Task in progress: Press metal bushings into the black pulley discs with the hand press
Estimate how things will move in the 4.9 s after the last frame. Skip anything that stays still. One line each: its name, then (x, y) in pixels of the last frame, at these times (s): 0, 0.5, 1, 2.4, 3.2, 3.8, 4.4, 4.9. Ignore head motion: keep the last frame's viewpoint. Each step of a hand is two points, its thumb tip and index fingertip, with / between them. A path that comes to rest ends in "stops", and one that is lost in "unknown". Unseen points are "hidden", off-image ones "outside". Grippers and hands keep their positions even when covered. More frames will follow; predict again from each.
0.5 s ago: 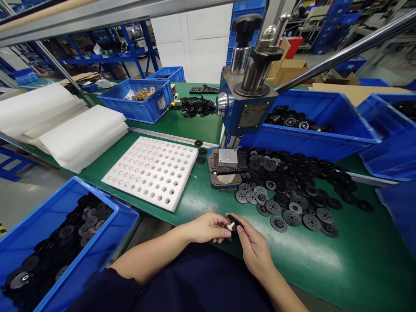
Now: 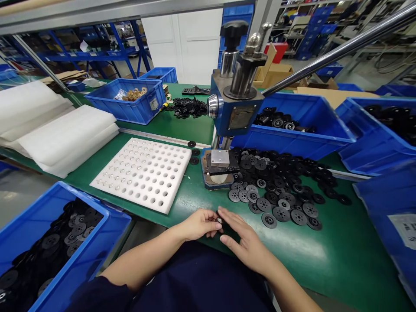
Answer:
metal bushing with white end: (217, 221) (212, 210) (213, 210) hidden hidden (201, 187) (213, 144) (219, 140)
large black pulley disc: (220, 220) (213, 209) (214, 209) (212, 215) (212, 214) (210, 188) (218, 152) (222, 151)
small black pulley disc: hidden (262, 186) (259, 189) (216, 214) (214, 214) (215, 188) hidden hidden
left hand: (224, 224)/(221, 226) (219, 216)/(215, 212) (218, 216)/(216, 215) (218, 219)/(217, 219) (214, 216)/(217, 218) (206, 194)/(204, 188) (227, 146)/(217, 145) (231, 149)/(226, 144)
right hand: (221, 236)/(217, 210) (256, 181)/(264, 182) (258, 187)/(262, 185) (212, 220)/(213, 209) (213, 221)/(212, 209) (235, 206)/(227, 200) unknown

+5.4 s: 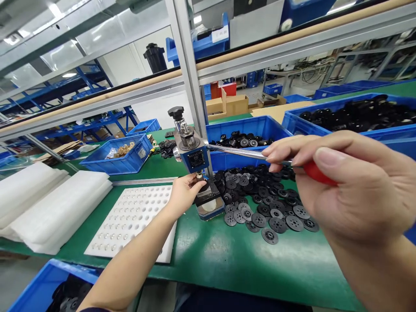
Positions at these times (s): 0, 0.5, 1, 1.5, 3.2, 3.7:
press lever with red knob: (266, 158) (262, 177) (255, 180) (248, 183) (259, 79) (259, 79)
metal bushing with white end: (198, 179) (198, 178) hidden hidden (201, 227) (210, 247)
large black pulley disc: (201, 185) (201, 185) (202, 184) (200, 185) (199, 227) (206, 247)
small black pulley disc: hidden hidden hidden hidden (201, 227) (209, 247)
left hand: (205, 181)/(205, 178) (205, 181)/(205, 177) (204, 181)/(203, 180) (205, 181)/(203, 179) (193, 221)/(198, 223) (202, 242)/(207, 246)
right hand: (307, 150)/(301, 163) (293, 191)/(283, 198) unknown

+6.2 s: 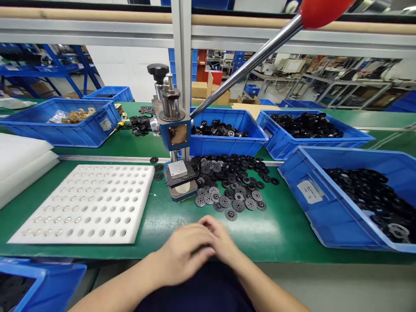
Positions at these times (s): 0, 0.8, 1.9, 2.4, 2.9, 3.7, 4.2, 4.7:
metal bushing with white end: hidden hidden (173, 214) (199, 229) (194, 220) (192, 218) (190, 217) (190, 221)
large black pulley disc: hidden hidden (213, 218) (203, 227) (194, 221) (192, 218) (190, 217) (190, 221)
small black pulley disc: hidden hidden hidden hidden hidden (237, 184) (207, 222) (209, 230)
left hand: (215, 258)/(220, 255) (94, 196)/(92, 193) (174, 214)/(172, 212) (201, 232)/(202, 228) (195, 226)/(194, 228) (197, 225)/(195, 224) (196, 223)/(195, 221) (194, 226)/(194, 225)

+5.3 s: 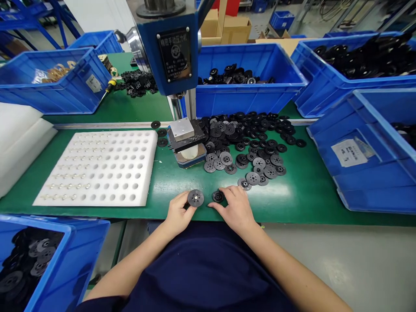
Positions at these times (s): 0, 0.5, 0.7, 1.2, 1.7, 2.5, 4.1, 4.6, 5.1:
metal bushing with white end: (196, 198) (195, 199) (194, 201) (194, 201) (193, 199) (162, 150) (180, 112) stops
large black pulley disc: (196, 198) (195, 199) (193, 201) (193, 201) (192, 198) (175, 155) (183, 124) stops
small black pulley disc: (218, 196) (208, 194) (196, 199) (195, 201) (194, 198) (179, 155) hidden hidden hidden
left hand: (196, 201)/(199, 200) (197, 200)/(201, 196) (197, 201)/(200, 198) (193, 202)/(199, 198) (191, 199)/(198, 195) (172, 158)/(165, 149) (188, 119)/(189, 115) (190, 120)/(190, 116) (189, 119)/(187, 120)
right hand: (210, 203)/(217, 190) (206, 200)/(207, 186) (193, 207)/(193, 194) (190, 205)/(193, 196) (190, 201)/(193, 191) (212, 185)/(206, 183) unknown

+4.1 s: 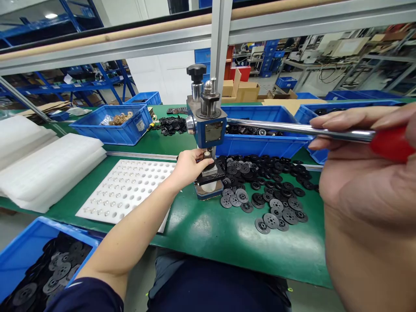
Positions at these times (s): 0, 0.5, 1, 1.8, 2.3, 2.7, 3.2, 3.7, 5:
press lever with red knob: hidden hidden hidden (269, 162) (265, 166) (268, 165) (271, 164) (302, 53) (302, 53)
metal bushing with white end: (207, 154) (207, 154) (207, 155) (208, 156) (207, 157) (209, 157) (203, 158) (210, 231) (208, 236)
large black pulley disc: (208, 163) (208, 163) (208, 164) (209, 165) (208, 165) (209, 165) (206, 166) (210, 232) (213, 241)
small black pulley disc: hidden hidden hidden hidden hidden hidden hidden (210, 231) (217, 241)
left hand: (213, 160)/(213, 157) (214, 161)/(213, 158) (213, 160)/(211, 160) (214, 160)/(207, 162) (215, 160)/(207, 161) (214, 161)/(205, 162) (213, 162)/(204, 166) (212, 232)/(209, 237) (208, 238)/(208, 232)

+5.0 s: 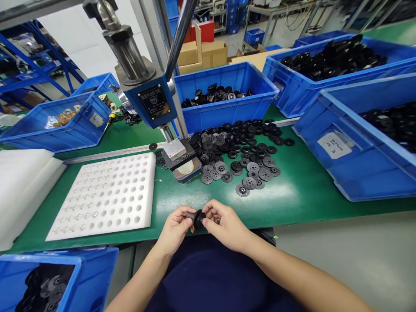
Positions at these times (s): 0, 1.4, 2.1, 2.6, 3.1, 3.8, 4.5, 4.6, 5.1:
metal bushing with white end: hidden hidden hidden hidden (188, 199) (199, 201) (192, 202) (193, 203) (191, 198)
large black pulley disc: hidden hidden hidden (237, 150) (233, 152) (202, 197) (196, 197) (196, 198) (191, 198)
left hand: (192, 219)/(193, 212) (189, 213)/(189, 205) (97, 213)/(98, 212) unknown
right hand: (204, 220)/(204, 216) (225, 153)/(222, 147) (234, 148)/(239, 143) (234, 144)/(234, 148) (229, 154)/(231, 150) (206, 201)/(197, 193) (200, 219)/(193, 196) (200, 221)/(194, 196) (206, 217)/(201, 192)

